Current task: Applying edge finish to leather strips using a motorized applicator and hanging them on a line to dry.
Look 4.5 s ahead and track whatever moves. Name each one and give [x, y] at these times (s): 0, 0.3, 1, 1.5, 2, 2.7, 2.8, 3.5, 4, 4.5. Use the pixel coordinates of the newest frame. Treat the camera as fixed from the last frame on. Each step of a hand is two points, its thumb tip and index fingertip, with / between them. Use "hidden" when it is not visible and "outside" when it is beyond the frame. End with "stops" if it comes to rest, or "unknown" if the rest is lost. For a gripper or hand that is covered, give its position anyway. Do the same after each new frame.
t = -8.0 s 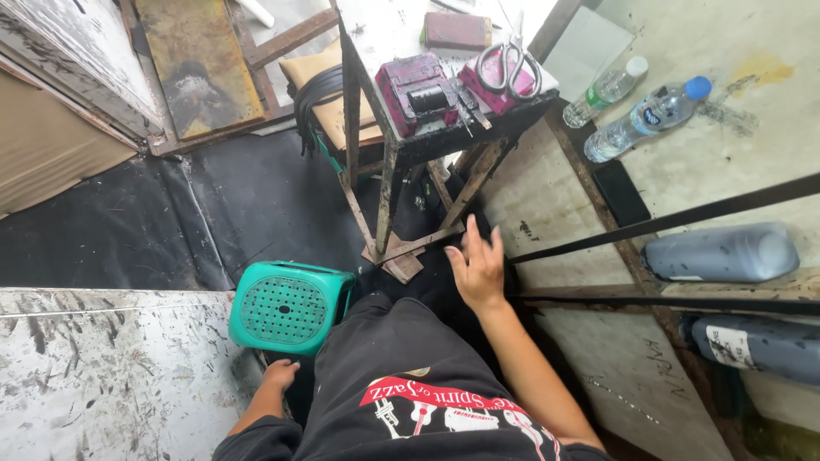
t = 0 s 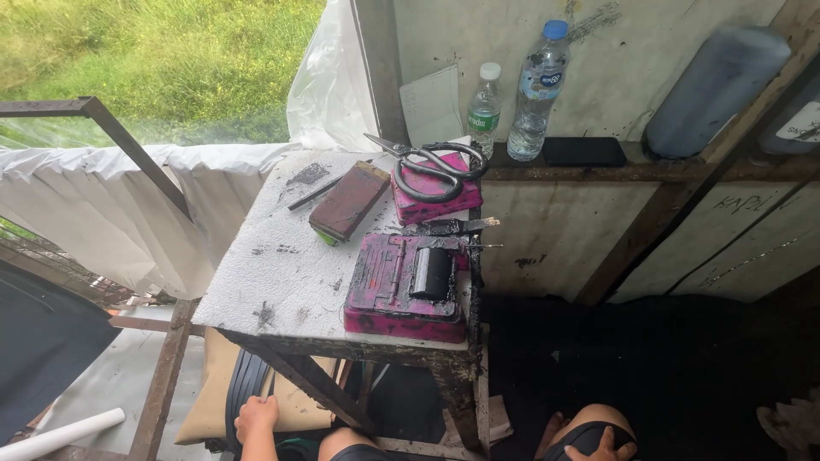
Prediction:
black leather strip: hidden hidden [244, 383] [207, 402] outside outside outside [510, 419] [601, 406] [587, 370]
left hand: [266, 394]/[262, 403] [269, 394]/[261, 410] [245, 396]/[237, 400] [193, 422]/[181, 430] outside outside outside outside [572, 417]/[578, 400] [559, 381]/[567, 367]
right hand: [563, 443]/[615, 427] [566, 441]/[618, 426] [573, 441]/[620, 427] [572, 442]/[606, 422] [501, 452]/[487, 434] outside outside [667, 347]/[649, 334] [595, 376]/[592, 339] [627, 353]/[600, 325]

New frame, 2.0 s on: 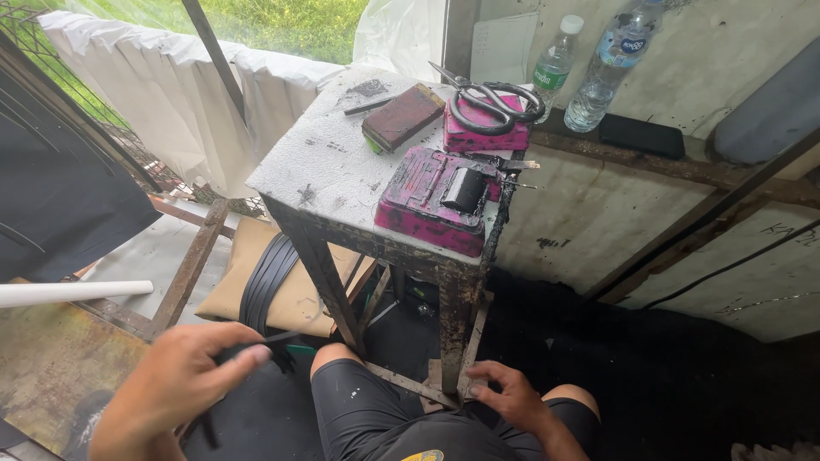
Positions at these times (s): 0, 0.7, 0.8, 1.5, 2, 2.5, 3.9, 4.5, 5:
black leather strip: [263, 342] [371, 375] [375, 363] [490, 352] [574, 327] [572, 302] [305, 291] [350, 368] [444, 407]
left hand: [263, 352]/[262, 354] [296, 351]/[292, 351] [258, 328]/[258, 333] [345, 392]/[349, 371] [547, 333]/[556, 320] [544, 305]/[555, 296] unknown
right hand: [473, 388]/[465, 372] [461, 429]/[453, 438] [504, 422]/[496, 427] [652, 311]/[639, 293] [577, 303]/[584, 266] [612, 294]/[596, 266] [600, 418]/[565, 391] [709, 373]/[689, 350] [619, 358]/[649, 367]

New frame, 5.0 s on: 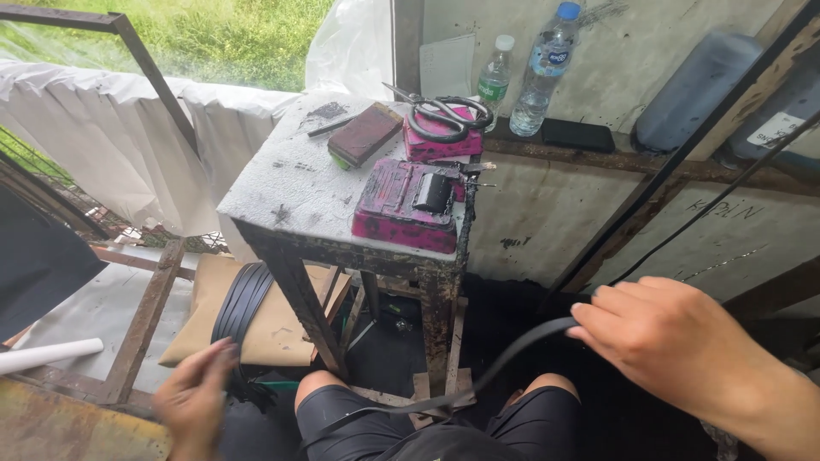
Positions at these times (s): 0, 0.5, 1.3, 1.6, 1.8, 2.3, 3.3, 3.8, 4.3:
black leather strip: [429, 405] [445, 321] [267, 183] [260, 172] [251, 169] [188, 125] [163, 100] [198, 117] [237, 153]
left hand: [222, 356]/[223, 350] [418, 349]/[434, 316] [239, 220]/[228, 206] [241, 198]/[232, 181] [230, 189]/[219, 174] [158, 132]/[154, 123] [131, 95]/[127, 90] [164, 121]/[166, 114] [215, 172]/[221, 161]
right hand: [578, 330]/[603, 333] [537, 281]/[529, 274] [509, 147]/[509, 140] [477, 168]/[482, 157] [463, 176]/[465, 157] [441, 185]/[443, 174] [435, 189]/[430, 171] [438, 188]/[424, 168] [440, 190]/[424, 176]

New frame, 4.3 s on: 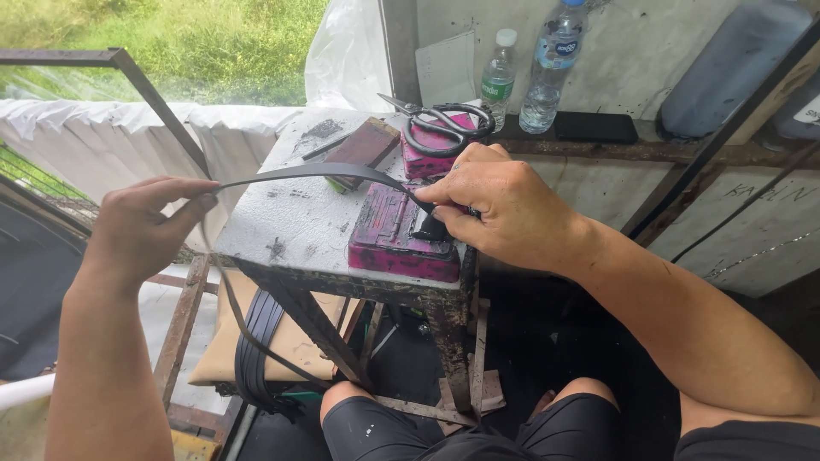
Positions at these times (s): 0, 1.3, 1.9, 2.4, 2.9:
black leather strip: [224, 186] [237, 208] [243, 205] [242, 209] [248, 214]
left hand: [211, 202]/[216, 190] [408, 210]/[412, 203] [410, 213]/[415, 203] [406, 216]/[412, 204] [403, 219]/[410, 206]
right hand: [437, 208]/[417, 196] [443, 203]/[430, 212] [476, 205]/[467, 214] [540, 214]/[531, 221] [626, 221]/[617, 228]

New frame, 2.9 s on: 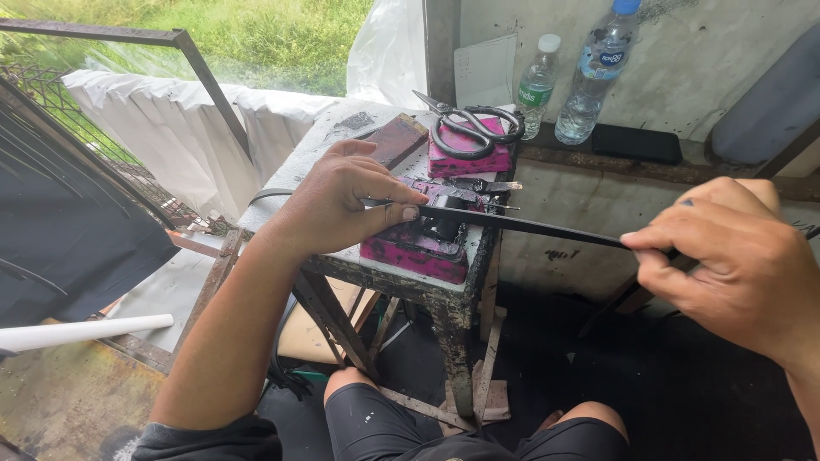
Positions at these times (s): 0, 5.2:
black leather strip: [269, 193] [583, 257]
left hand: [415, 215]/[424, 203] [424, 200]/[426, 181]

